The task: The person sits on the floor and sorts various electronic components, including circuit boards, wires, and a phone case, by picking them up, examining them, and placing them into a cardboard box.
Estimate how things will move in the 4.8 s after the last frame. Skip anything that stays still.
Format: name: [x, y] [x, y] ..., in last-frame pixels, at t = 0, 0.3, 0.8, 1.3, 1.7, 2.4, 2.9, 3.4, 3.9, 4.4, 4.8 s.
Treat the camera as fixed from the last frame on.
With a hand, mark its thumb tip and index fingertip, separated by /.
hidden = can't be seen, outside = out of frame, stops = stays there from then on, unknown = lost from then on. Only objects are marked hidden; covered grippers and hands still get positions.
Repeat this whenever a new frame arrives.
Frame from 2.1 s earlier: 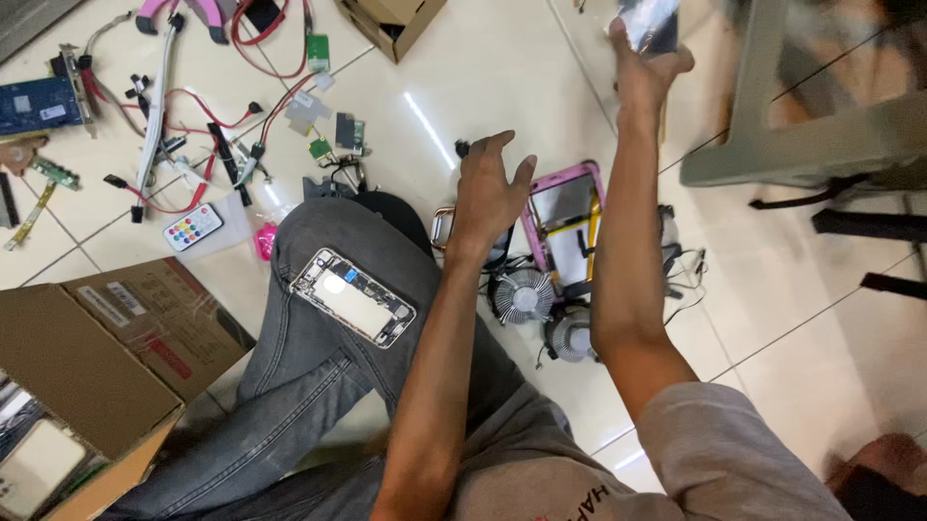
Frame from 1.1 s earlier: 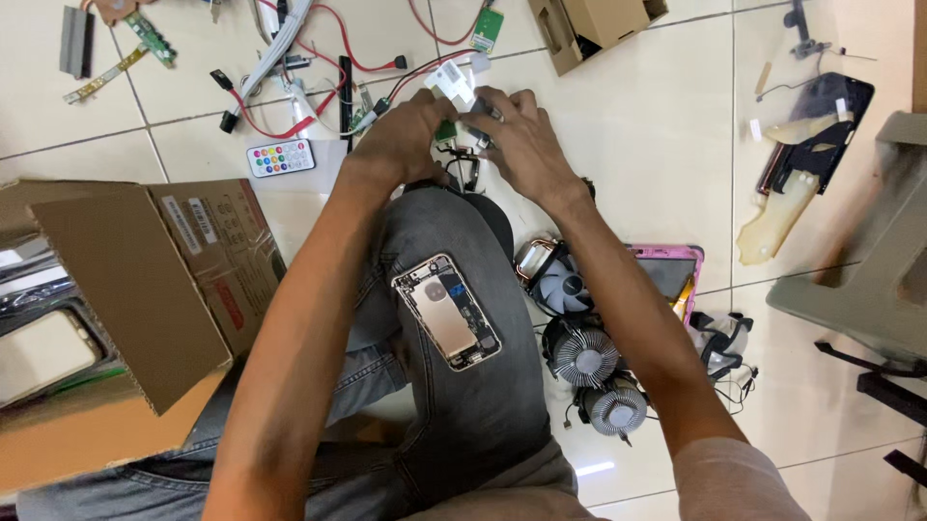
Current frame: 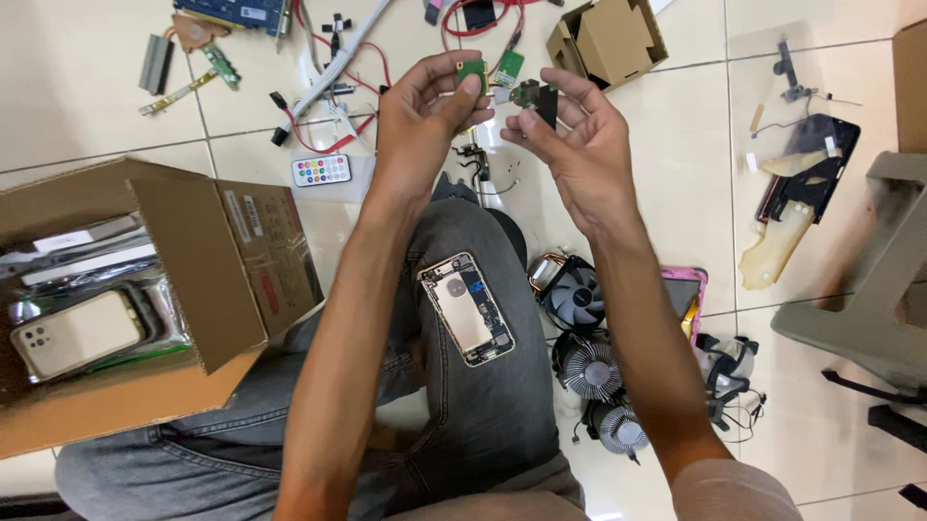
small green wireless card: [471, 75] [474, 104] [458, 113] [457, 119] [455, 120] [446, 105] [434, 102] [447, 105] [448, 108] [448, 109] [456, 110]
green circuit board with white label and black back: [535, 100] [537, 109] [532, 114] [534, 109] [525, 109] [512, 120] [548, 104] [551, 102] [545, 91] [526, 107] [524, 103]
left hand: [477, 80]/[477, 57] [475, 109]/[472, 90] [458, 120]/[456, 103] [450, 112]/[467, 89] [446, 115]/[461, 91] [436, 123]/[458, 91] [413, 106]/[450, 124] [428, 111]/[446, 129] [430, 118]/[451, 131] [426, 114]/[459, 127] [442, 110]/[466, 129]
right hand: [522, 116]/[539, 74] [551, 100]/[495, 80] [555, 101]/[494, 109] [545, 107]/[496, 84] [535, 126]/[530, 75] [503, 168]/[524, 83] [611, 103]/[530, 111] [615, 72]/[545, 142] [561, 126]/[540, 79] [506, 157]/[549, 78] [514, 153]/[553, 75]

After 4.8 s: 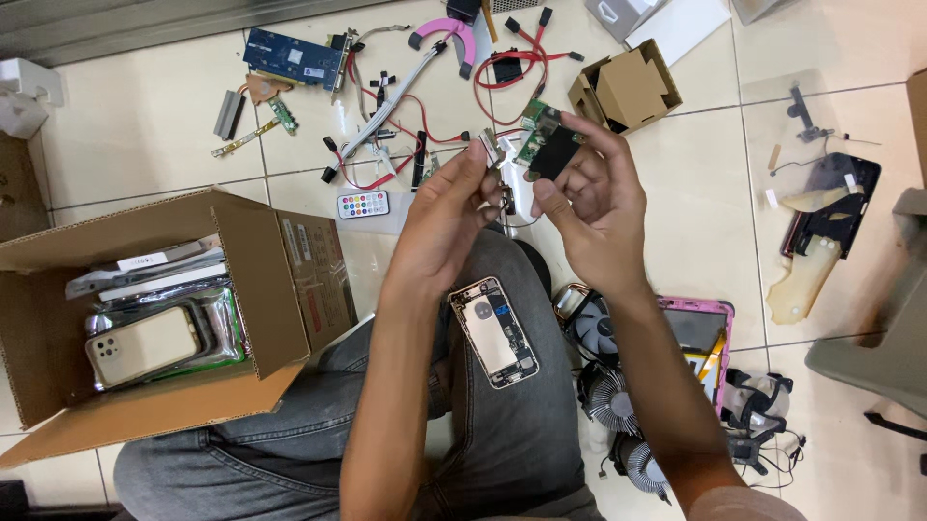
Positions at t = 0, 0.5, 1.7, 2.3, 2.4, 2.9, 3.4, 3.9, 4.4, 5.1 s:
small green wireless card: [491, 148] [499, 148] [508, 171] [517, 197] [510, 199] [369, 292] [77, 509] outside outside outside
green circuit board with white label and black back: [549, 142] [579, 137] [561, 144] [531, 148] [525, 151] [385, 240] [211, 365] [177, 437] [235, 456] [205, 421]
left hand: [480, 147]/[499, 163] [482, 146]/[500, 166] [503, 179]/[492, 152] [520, 203]/[502, 185] [513, 202]/[493, 187] [374, 300]/[351, 270] outside/[57, 480] outside outside outside
right hand: [541, 183]/[574, 118] [594, 180]/[546, 127] [617, 160]/[528, 180] [578, 166]/[494, 152] [575, 169]/[489, 154] [433, 261]/[348, 259] [274, 374]/[191, 395] [222, 446]/[159, 446] [254, 507]/[235, 427] [216, 430]/[221, 418]

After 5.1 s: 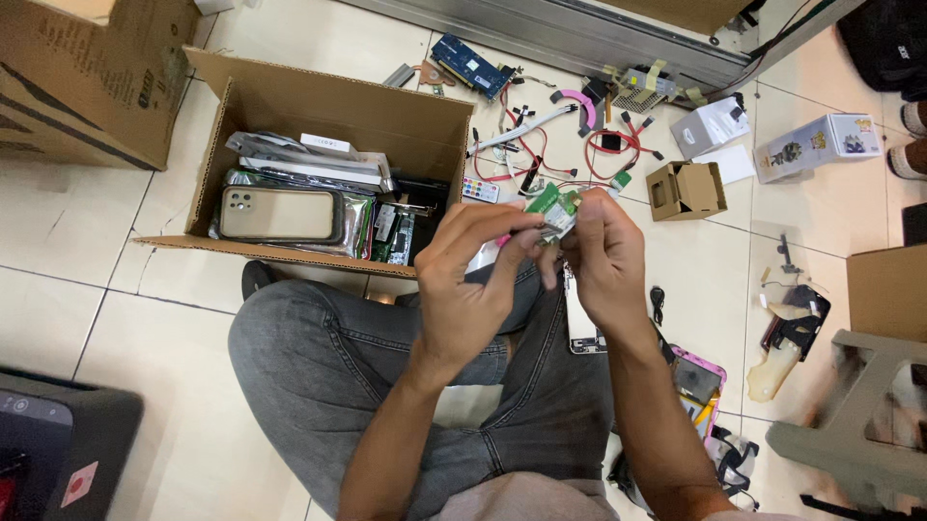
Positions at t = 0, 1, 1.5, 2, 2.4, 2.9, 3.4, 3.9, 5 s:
small green wireless card: [542, 232] [524, 239] [518, 232] [521, 230] [525, 229] stops
green circuit board with white label and black back: [556, 210] [553, 234] [542, 228] [544, 227] [548, 224] stops
left hand: [532, 227]/[539, 220] [520, 237]/[511, 214] [511, 232]/[503, 209] [512, 230]/[501, 207] [520, 227]/[509, 204] stops
right hand: [593, 207]/[554, 217] [580, 199]/[542, 209] [569, 189]/[533, 202] [574, 188]/[535, 203] [575, 190]/[540, 202] stops

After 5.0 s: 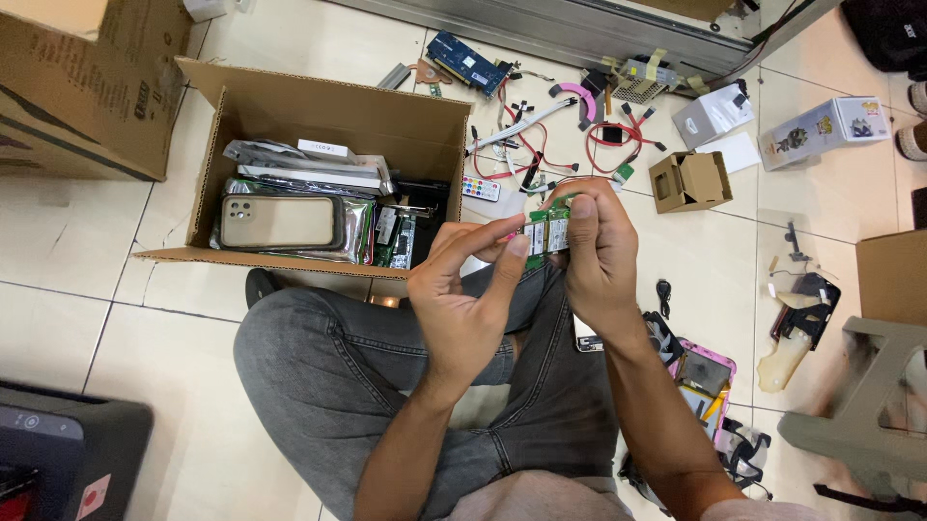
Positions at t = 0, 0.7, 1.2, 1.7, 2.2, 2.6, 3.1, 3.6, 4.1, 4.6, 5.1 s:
small green wireless card: [535, 237] [529, 222] [576, 227] [692, 219] [642, 233] [635, 232] [635, 232] [635, 232] [635, 232] hidden hidden
green circuit board with white label and black back: [558, 230] [555, 220] [593, 230] [708, 222] [677, 236] [672, 234] [672, 234] [672, 234] [672, 234] [681, 238] [679, 237]
small green card with white edge: [623, 172] [623, 172] [623, 172] [623, 172] [623, 172] [623, 172] [623, 177] [624, 182] [686, 242] [680, 249] [672, 257]
left hand: [529, 239]/[517, 218] [530, 225]/[524, 199] [576, 231]/[575, 206] [697, 224]/[697, 220] [640, 235]/[632, 232] [569, 174]/[577, 162] [551, 185]/[557, 161] [558, 169]/[563, 156] [605, 204]/[594, 167] [630, 241]/[640, 233] [639, 236]/[647, 231]
right hand: [583, 194]/[547, 204] [546, 227]/[552, 202] [581, 235]/[588, 213] [700, 222]/[701, 210] [677, 234]/[680, 218] [654, 182]/[654, 167] [639, 177]/[633, 149] [631, 182]/[644, 164] [712, 239]/[701, 228] [683, 252]/[695, 234] [673, 247]/[689, 241]

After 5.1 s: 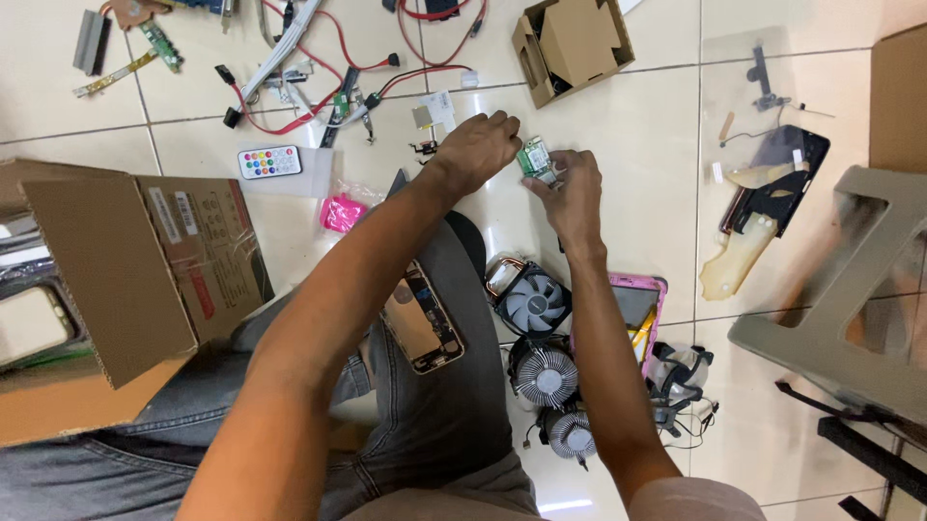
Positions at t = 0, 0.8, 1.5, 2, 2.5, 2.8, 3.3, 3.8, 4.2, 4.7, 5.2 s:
green circuit board with white label and black back: [533, 158] [501, 177] outside hidden hidden hidden hidden hidden hidden hidden hidden
left hand: [495, 159]/[504, 149] [376, 173]/[373, 153] outside [80, 360]/[86, 343] [184, 244]/[192, 247] [164, 275]/[165, 269] [227, 299]/[211, 280] [227, 273]/[215, 260] [226, 270]/[217, 259] [215, 323]/[208, 298] [218, 275]/[215, 273]
right hand: [526, 178]/[552, 157] [495, 200]/[516, 173] outside [215, 230]/[232, 223] [200, 287]/[213, 273] [171, 309]/[188, 275] [173, 247]/[194, 235] [183, 288]/[199, 255] [196, 253]/[201, 257] [178, 233]/[185, 232] [196, 228]/[206, 236]

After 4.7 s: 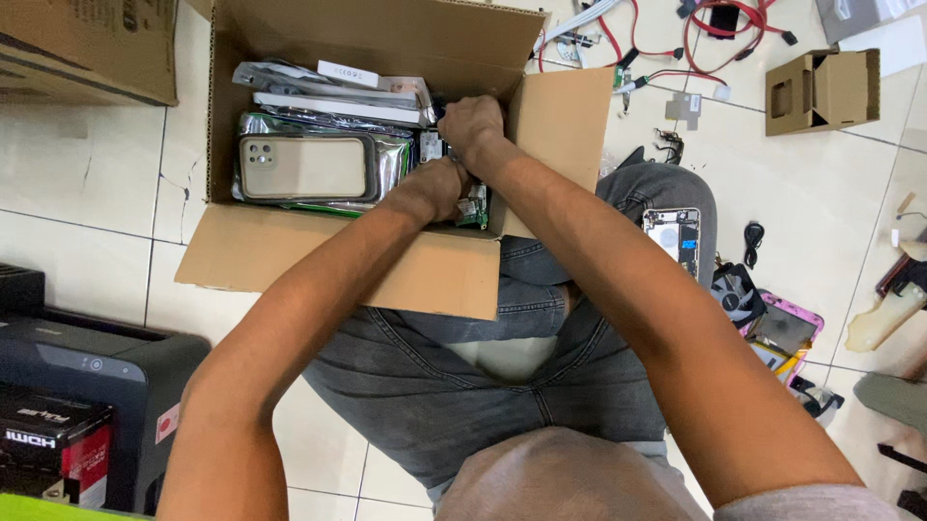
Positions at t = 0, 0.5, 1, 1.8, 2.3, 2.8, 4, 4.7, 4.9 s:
left hand: [455, 223]/[456, 200] [447, 187]/[439, 185] [440, 184]/[441, 178] [446, 199]/[448, 173] [442, 212]/[449, 177] [444, 204]/[447, 172] [449, 178]/[443, 187] [703, 150]/[701, 130] [667, 104]/[670, 77]
right hand: [462, 133]/[456, 136] [465, 136]/[466, 147] [469, 125]/[464, 134] [468, 115]/[453, 109] [468, 137]/[453, 112] [467, 120]/[452, 116] [472, 150]/[466, 148] [769, 166]/[780, 148] [716, 114]/[716, 95]

